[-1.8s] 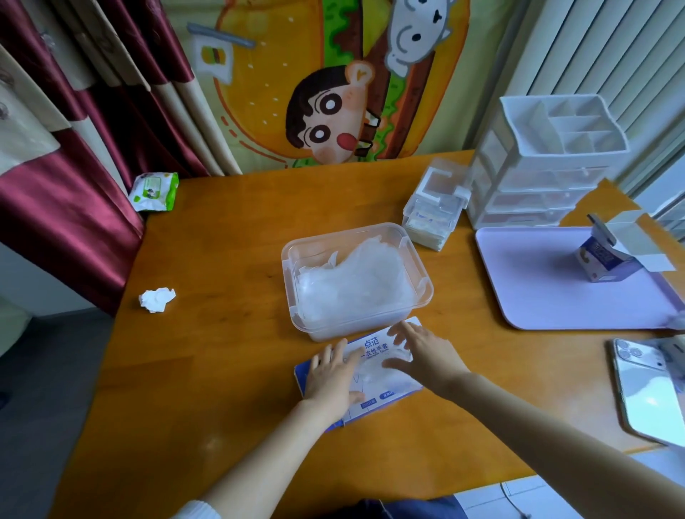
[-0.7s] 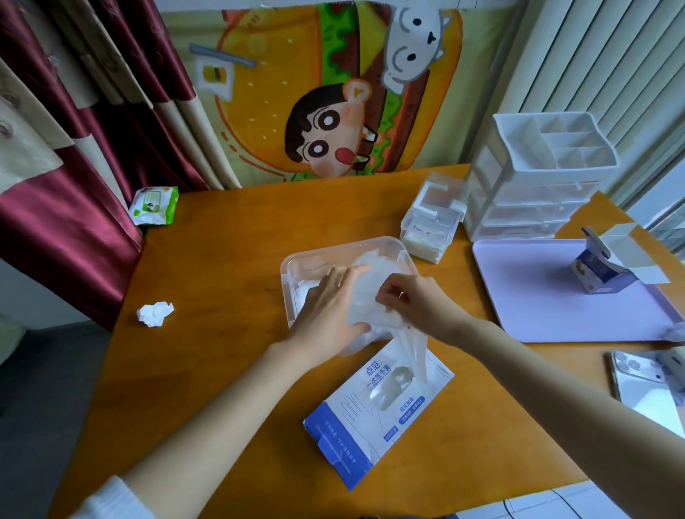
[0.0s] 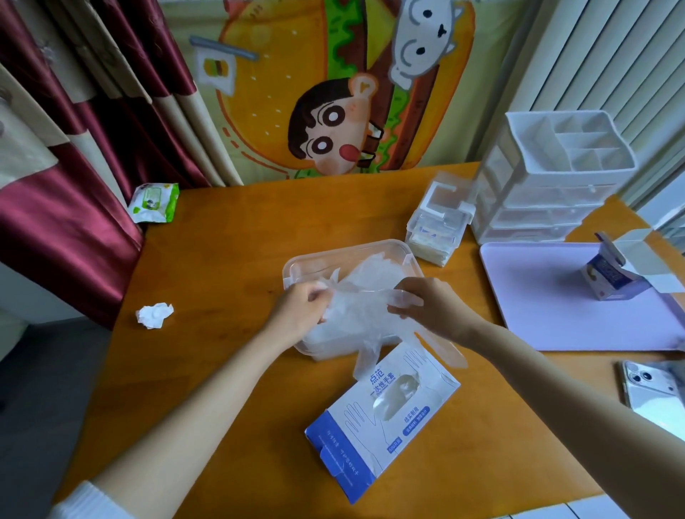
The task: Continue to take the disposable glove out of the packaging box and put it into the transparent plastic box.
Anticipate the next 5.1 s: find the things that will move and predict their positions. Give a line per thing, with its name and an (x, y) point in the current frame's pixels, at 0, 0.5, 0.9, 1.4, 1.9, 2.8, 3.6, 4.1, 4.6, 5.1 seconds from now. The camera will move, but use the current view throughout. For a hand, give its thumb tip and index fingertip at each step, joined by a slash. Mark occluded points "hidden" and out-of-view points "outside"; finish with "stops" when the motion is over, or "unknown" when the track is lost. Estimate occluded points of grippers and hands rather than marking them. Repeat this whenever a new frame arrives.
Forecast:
blue and white glove packaging box: (383, 413) (383, 413) (383, 413) (383, 413) (383, 413) (383, 413) (375, 402) (369, 379) stops
clear disposable glove: (375, 319) (368, 293) (357, 216) (347, 290) (354, 299) (354, 298) hidden hidden hidden hidden
left hand: (331, 289)/(333, 305) (347, 251)/(343, 257) (331, 239)/(325, 241) (312, 304)/(320, 309) (339, 320)/(343, 295) (331, 311)/(338, 296) (381, 403)/(380, 372) (375, 407)/(369, 356) stops
right hand: (389, 306)/(395, 310) (379, 286)/(390, 282) (396, 226)/(389, 232) (375, 305)/(355, 304) (361, 308)/(351, 296) (372, 302)/(362, 284) (410, 385)/(389, 375) (385, 378)/(374, 369) (385, 356)/(387, 364) (403, 342)/(396, 349)

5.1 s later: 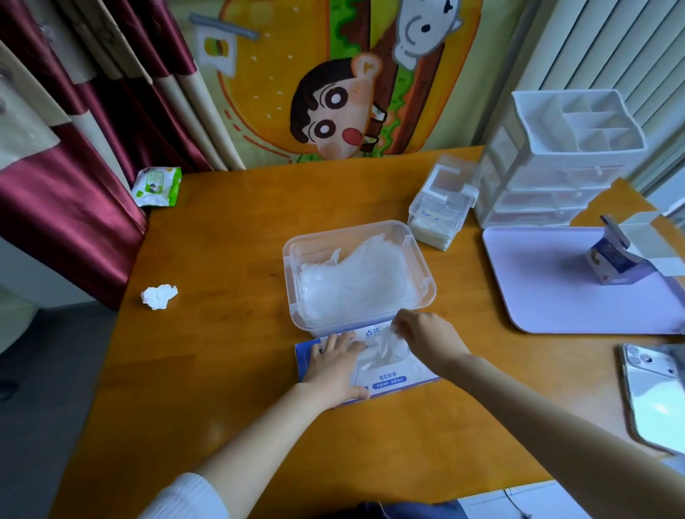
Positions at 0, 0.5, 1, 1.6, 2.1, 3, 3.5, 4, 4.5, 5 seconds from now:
clear disposable glove: (382, 349) (396, 297) (398, 319) (369, 311) (389, 298) (385, 170) (353, 255) (350, 273) (356, 281) (354, 283)
left hand: (373, 386)/(369, 337) (367, 381)/(368, 341) (397, 309)/(388, 261) (359, 278)/(349, 268) (350, 291)/(347, 292) (350, 170)/(346, 174) (324, 279)/(330, 282) (321, 310)/(329, 307) (335, 315)/(346, 280) (317, 314)/(333, 290)
right hand: (402, 322)/(396, 329) (440, 248)/(435, 260) (400, 283)/(405, 303) (381, 321)/(382, 290) (418, 254)/(412, 276) (424, 171)/(414, 168) (383, 280)/(361, 287) (353, 300)/(348, 294) (367, 301)/(354, 273) (382, 291)/(369, 269)

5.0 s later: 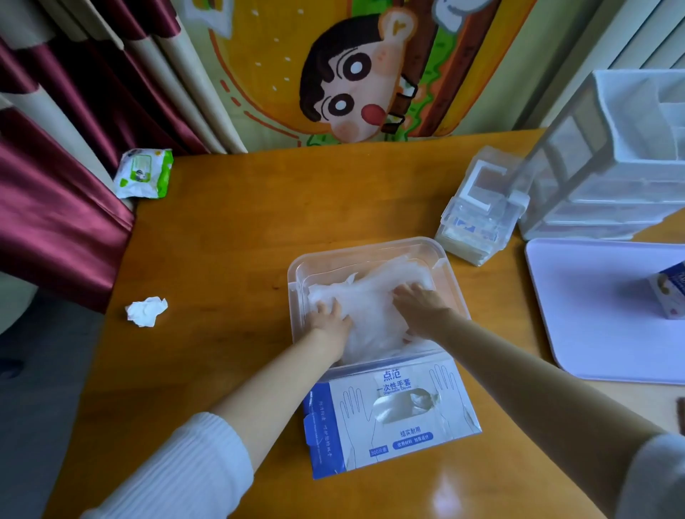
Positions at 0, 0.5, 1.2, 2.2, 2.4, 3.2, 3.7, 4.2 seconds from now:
clear disposable glove: hidden hidden hidden (405, 400) (419, 386) (423, 425) (409, 374) (392, 355)
left hand: (327, 343)/(346, 310) (382, 329)/(393, 302) (386, 437)/(389, 388) (381, 442)/(376, 379) (381, 444)/(379, 380) (419, 362)/(412, 349) (353, 317)/(353, 332) (380, 323)/(383, 304)
right hand: (404, 318)/(389, 288) (411, 327)/(399, 310) (419, 402)/(405, 393) (424, 381)/(416, 380) (450, 354)/(436, 357) (420, 350)/(435, 376) (426, 338)/(426, 345) (419, 313)/(416, 330)

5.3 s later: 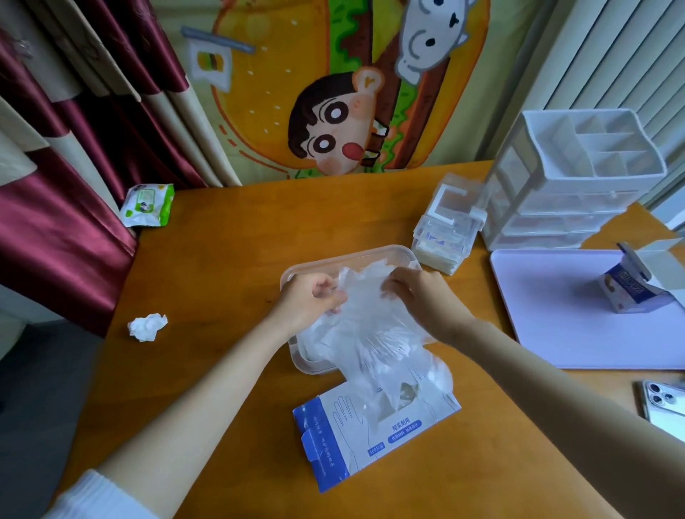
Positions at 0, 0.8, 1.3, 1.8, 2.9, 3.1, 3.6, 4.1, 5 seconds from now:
clear disposable glove: (375, 337) (363, 282) (362, 301) (357, 309) hidden hidden hidden hidden hidden
clear disposable glove: hidden hidden hidden hidden hidden hidden (373, 408) (389, 398) (414, 365)
left hand: (345, 297)/(335, 300) (314, 294)/(318, 300) (318, 300)/(337, 292) (330, 341)/(342, 308) (380, 350)/(390, 332) (375, 415)/(388, 395) (370, 438)/(368, 380) stops
right hand: (390, 280)/(385, 289) (357, 305)/(351, 305) (334, 340)/(332, 334) (357, 325)/(351, 299) (390, 361)/(384, 358) (399, 406)/(383, 404) (377, 406)/(383, 410) (410, 379)/(400, 380) (438, 314)/(434, 324)

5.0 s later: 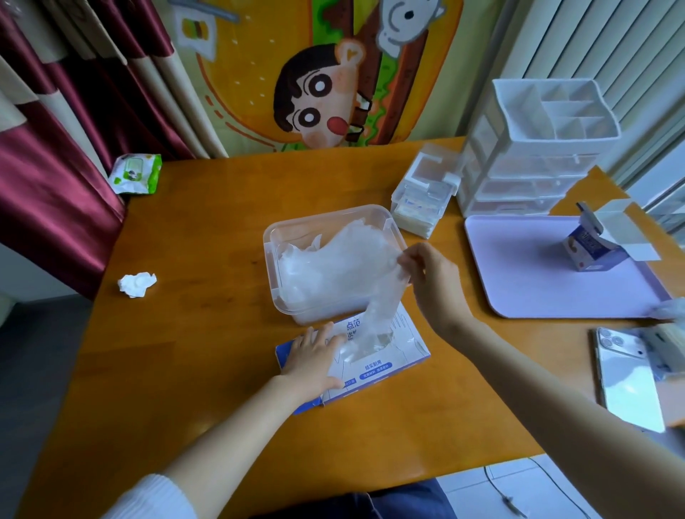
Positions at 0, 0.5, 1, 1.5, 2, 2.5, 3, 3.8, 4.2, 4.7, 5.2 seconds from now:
clear disposable glove: (382, 300) (372, 291) (354, 284) (349, 266) (342, 221) (333, 201) (324, 257) (335, 271) hidden hidden hidden
left hand: (347, 378)/(347, 330) (354, 298)/(351, 278) (320, 251)/(323, 249) (312, 256)/(300, 236) (317, 183)/(317, 183) (292, 241)/(293, 242) (291, 275)/(299, 279) (299, 301)/(314, 267) (316, 278)/(312, 270) (350, 324)/(358, 310) (346, 373)/(348, 327)
right hand: (405, 254)/(400, 263) (386, 259)/(380, 266) (358, 299)/(364, 253) (381, 243)/(371, 248) (368, 207)/(369, 204) (376, 241)/(351, 241) (336, 281)/(331, 277) (360, 293)/(345, 253) (352, 257)/(345, 253) (362, 337)/(359, 322) (367, 313)/(366, 319)

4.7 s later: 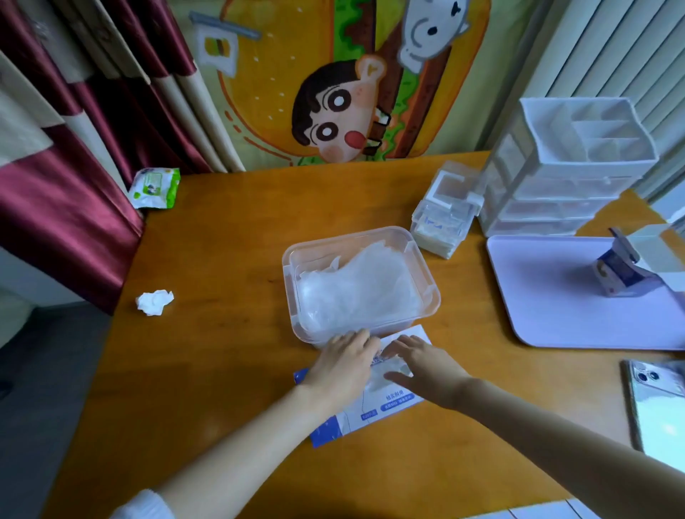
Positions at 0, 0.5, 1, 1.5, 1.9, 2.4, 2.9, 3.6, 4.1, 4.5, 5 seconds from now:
clear disposable glove: hidden (381, 369) (411, 312) (412, 338) (387, 335) (396, 323) (366, 209) (347, 274) (354, 279) (362, 234) (348, 249)
left hand: (371, 354)/(380, 339) (366, 403)/(367, 354) (367, 384)/(368, 364) (386, 315)/(387, 300) (362, 296)/(369, 315) (384, 299)/(383, 288) (345, 179)/(343, 182) (332, 304)/(335, 306) (337, 270)/(335, 265) (336, 211)/(337, 211) (316, 273)/(323, 273)
right hand: (383, 368)/(379, 349) (389, 343)/(387, 348) (417, 271)/(432, 291) (400, 288)/(417, 311) (414, 297)/(403, 290) (396, 288)/(392, 295) (411, 175)/(403, 166) (377, 295)/(354, 281) (372, 266)/(367, 264) (396, 221)/(391, 218) (391, 263)/(361, 256)

